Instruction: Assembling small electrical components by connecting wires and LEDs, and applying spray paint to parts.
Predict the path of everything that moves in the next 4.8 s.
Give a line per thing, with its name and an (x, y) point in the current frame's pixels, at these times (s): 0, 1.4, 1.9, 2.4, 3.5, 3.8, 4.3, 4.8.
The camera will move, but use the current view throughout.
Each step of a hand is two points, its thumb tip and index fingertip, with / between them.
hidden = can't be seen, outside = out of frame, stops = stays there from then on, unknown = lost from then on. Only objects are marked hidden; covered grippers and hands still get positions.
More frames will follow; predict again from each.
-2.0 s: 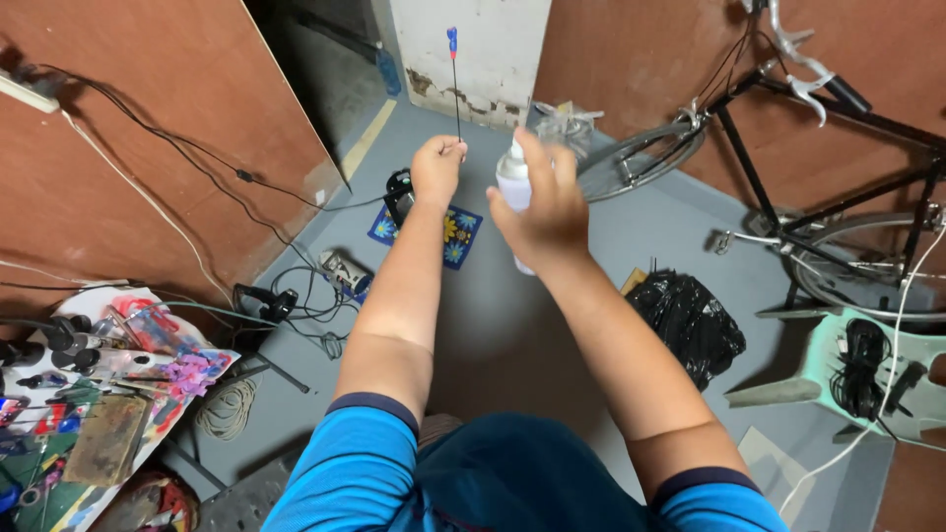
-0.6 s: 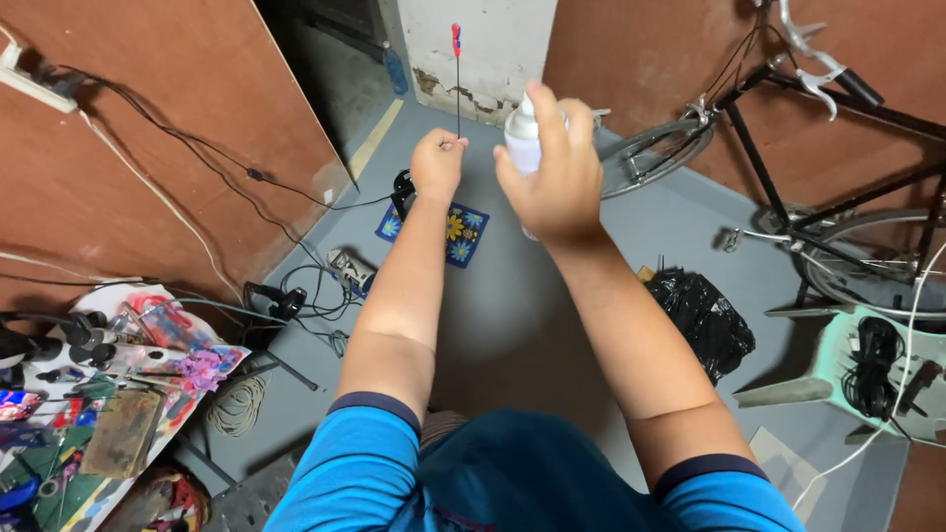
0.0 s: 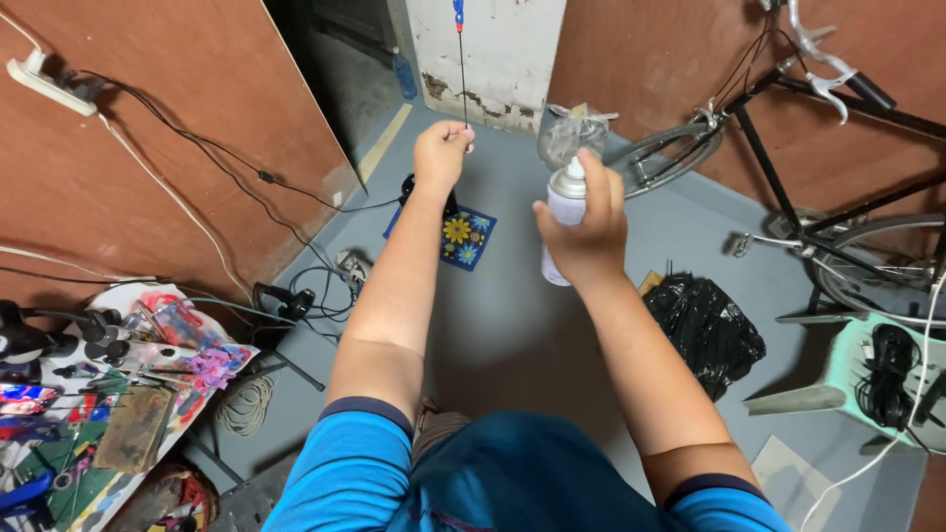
white spray can: (566, 210) (447, 374) (271, 333) (151, 317) (157, 325) stops
black rod with long red-and-blue part: (463, 68) (221, 428) (127, 483) (125, 500) (100, 439) (92, 419) (102, 422) (135, 418)
left hand: (469, 134)/(470, 134) (245, 444)/(240, 440) (157, 489)/(153, 486) (146, 488)/(145, 487) (114, 436)/(111, 437) (100, 428)/(97, 428) (94, 448)/(98, 440) (148, 434)/(143, 429)
right hand: (543, 211)/(583, 152) (436, 396)/(428, 348) (264, 350)/(254, 318) (153, 334)/(127, 306) (177, 361)/(165, 359) (109, 426)/(87, 423) (101, 437)/(96, 437) (118, 441)/(109, 438)

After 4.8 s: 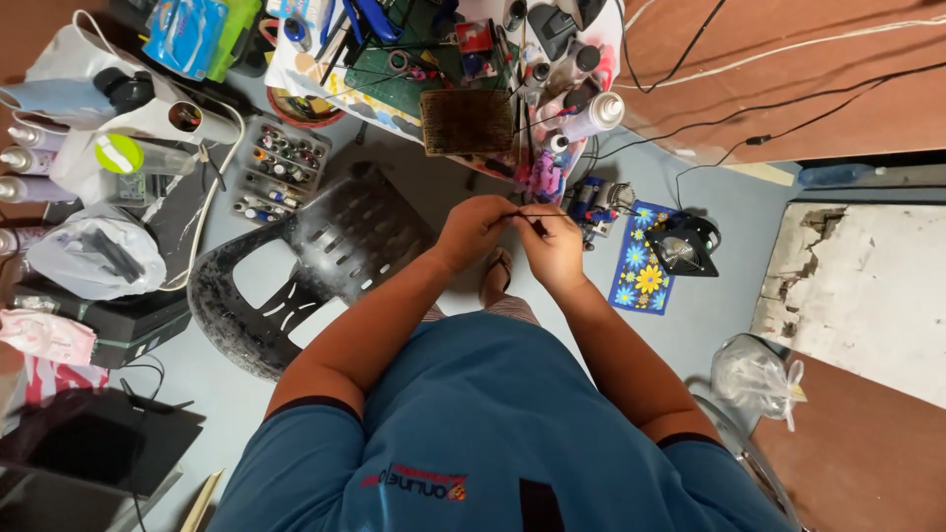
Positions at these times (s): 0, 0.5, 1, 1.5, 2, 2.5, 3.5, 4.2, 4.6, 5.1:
black rod with long red-and-blue part: (538, 216) (538, 211) (506, 128) (471, 78) (467, 80) (460, 78) (465, 79) (457, 72) (461, 75) (453, 81)
left hand: (511, 216)/(517, 208) (514, 212)/(519, 203) (422, 219)/(420, 209) (359, 335)/(356, 327) (361, 339)/(355, 329) (362, 341)/(356, 331) (364, 335)/(359, 326) (366, 334)/(360, 326) (364, 333)/(359, 326) (373, 300)/(368, 293)
right hand: (516, 216)/(521, 211) (519, 213)/(522, 209) (457, 135)/(461, 137) (425, 95)/(427, 100) (421, 97)/(426, 102) (413, 95)/(416, 97) (423, 95)/(425, 95) (417, 92)/(415, 92) (413, 92)/(415, 87) (409, 93)/(410, 85)

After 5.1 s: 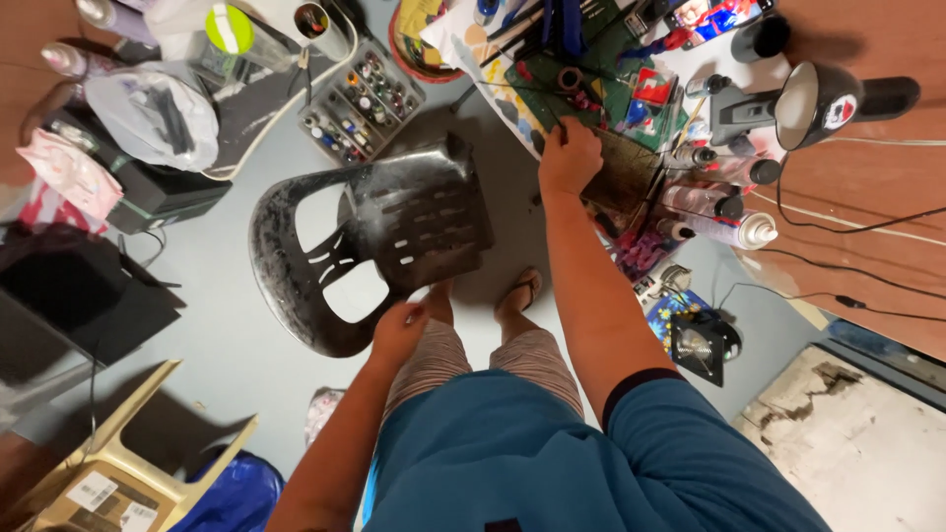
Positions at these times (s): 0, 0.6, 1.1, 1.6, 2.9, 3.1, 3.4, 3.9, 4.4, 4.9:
black rod with alligator clip: (520, 86) (520, 86) (520, 86) (520, 86) (520, 86) (520, 86) (520, 86) (520, 86) (520, 86) (542, 88)
left hand: (428, 311)/(424, 300) (544, 150)/(549, 136) (547, 173)/(555, 153) (555, 171)/(560, 144) (553, 166)/(555, 139) (546, 165)/(545, 142) (529, 167)/(526, 149) (520, 111)/(519, 106) (526, 90)/(524, 92) (523, 98)/(514, 95)
right hand: (562, 127)/(567, 119) (567, 132)/(572, 132) (574, 133)/(576, 131) (577, 134)/(575, 133) (569, 131)/(570, 128) (569, 132)/(569, 128) (569, 135)/(573, 128) (575, 202)/(577, 196) (574, 303)/(576, 297) (569, 304)/(570, 298)

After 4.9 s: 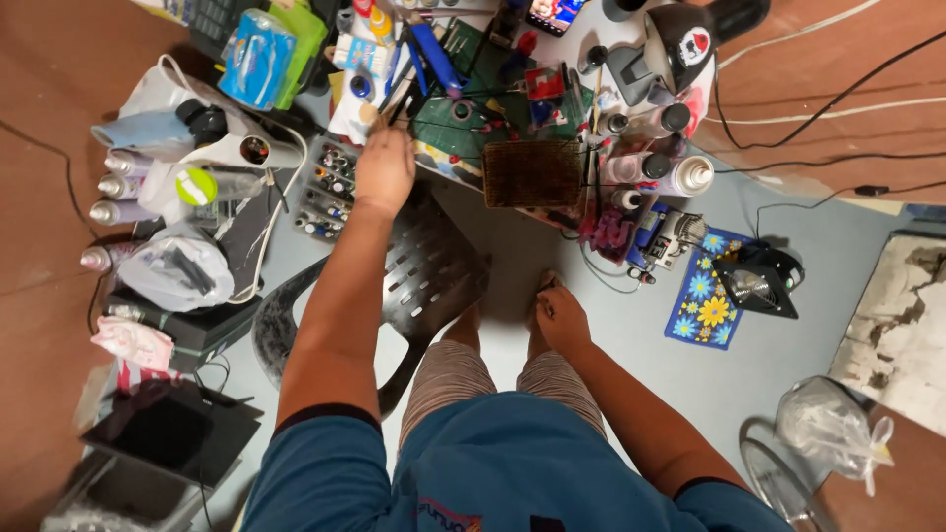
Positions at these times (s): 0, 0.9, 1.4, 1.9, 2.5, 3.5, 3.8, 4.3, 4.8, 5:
black rod with alligator clip: (436, 126) (492, 230) (542, 324) (588, 323) (602, 346) (581, 353) (565, 347) (569, 343) (571, 369) (573, 371)
small red-and-blue part: (489, 129) (469, 281) (551, 316) (599, 344) (624, 340) (616, 326) (607, 327) (610, 335) (614, 322) (616, 325)
piece of purple masking tape: hidden hidden (623, 447) (700, 500) (734, 492) (715, 457) (700, 449) (709, 472) (703, 443) (708, 446)
left hand: (409, 146)/(402, 147) (466, 434)/(444, 407) (629, 490)/(628, 486) (666, 469)/(671, 468) (690, 464)/(701, 470) (682, 468)/(707, 472) (665, 462)/(686, 460) (680, 474)/(685, 476) (664, 452)/(684, 454) (680, 454)/(694, 456)
right hand: (538, 304)/(539, 298) (462, 372)/(470, 390) (603, 451)/(624, 462) outside outside/(776, 531) (733, 454)/(739, 457) (725, 438)/(736, 453) (732, 482)/(737, 493) (712, 439)/(724, 451) (710, 449)/(729, 444)

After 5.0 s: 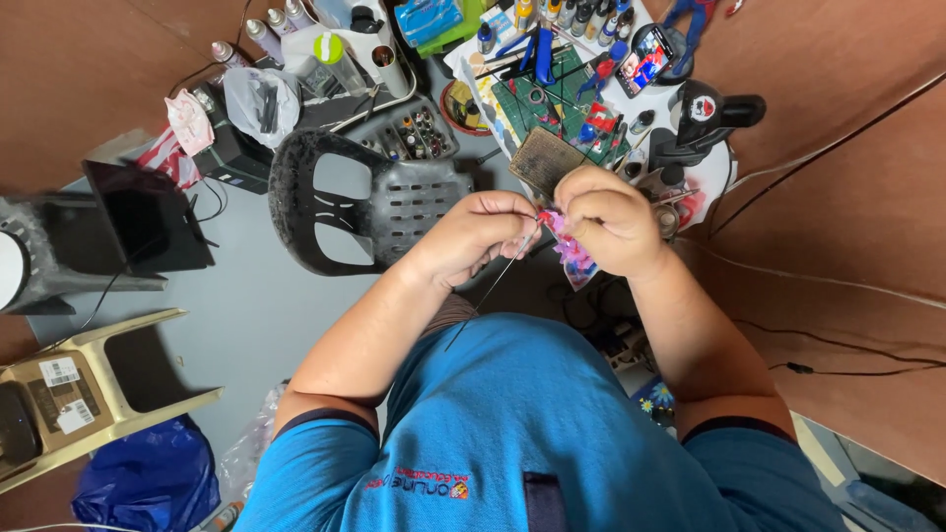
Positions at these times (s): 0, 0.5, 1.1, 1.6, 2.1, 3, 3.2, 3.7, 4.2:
black rod with alligator clip: (489, 291) (486, 280) hidden hidden hidden (513, 207) (514, 205) (518, 207) (507, 198)
piece of purple masking tape: (554, 220) (545, 213) (543, 225) (542, 217) (551, 205) (557, 200) (552, 203) (549, 214) (561, 212)
left hand: (532, 226)/(541, 227) (517, 224)/(529, 224) (522, 233)/(526, 237) (523, 227)/(529, 221) (526, 216)/(525, 208) (543, 214)/(538, 205) (546, 212)/(540, 206) (538, 212)/(539, 211) (528, 207)/(528, 207)
right hand: (554, 214)/(568, 224) (548, 212)/(554, 209) (547, 221)/(552, 231) (548, 215)/(550, 221) (561, 210)/(563, 219) (563, 202)/(563, 208) (556, 205)/(556, 213) (556, 215)/(556, 219) (567, 211)/(563, 215)

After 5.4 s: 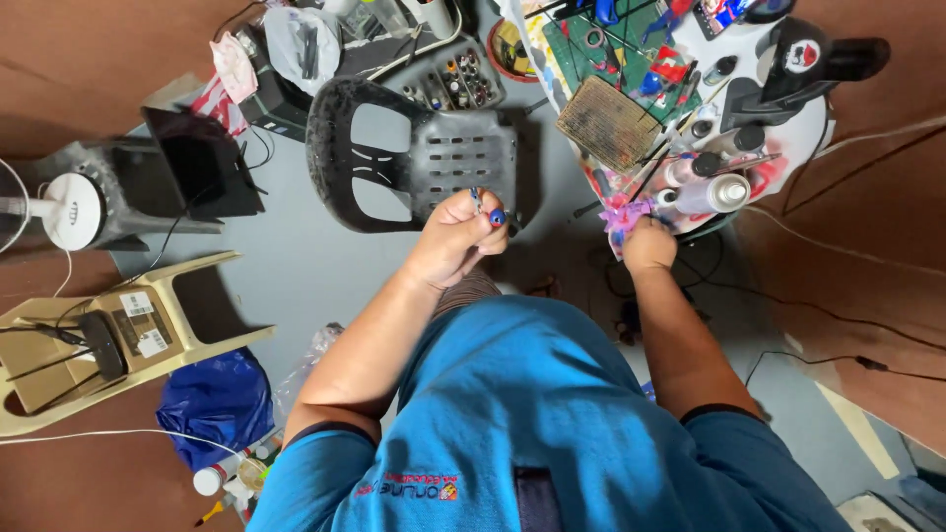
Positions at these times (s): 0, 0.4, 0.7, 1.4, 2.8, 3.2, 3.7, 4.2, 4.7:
black rod with alligator clip: (477, 199) (483, 183) (497, 171) (558, 254) (423, 204) (440, 203) (461, 212) (466, 223) (470, 222)
small red-and-blue part: (497, 217) (503, 199) (516, 187) (543, 217) (429, 192) (418, 178) (456, 196) (457, 210) (469, 209)
left hand: (492, 218)/(493, 219) (499, 202)/(500, 209) (511, 189)/(513, 197) (533, 220)/(542, 223) (424, 188)/(438, 176) (408, 171)/(432, 168) (447, 191)/(464, 178) (453, 207)/(463, 188) (441, 192)/(457, 182)
right hand: (632, 229)/(641, 228) (622, 225)/(629, 230) (588, 207)/(584, 201) (561, 263)/(559, 254) (407, 202)/(410, 175) (441, 204)/(439, 192) (461, 217)/(456, 233) (468, 223)/(461, 243) (475, 221)/(463, 235)

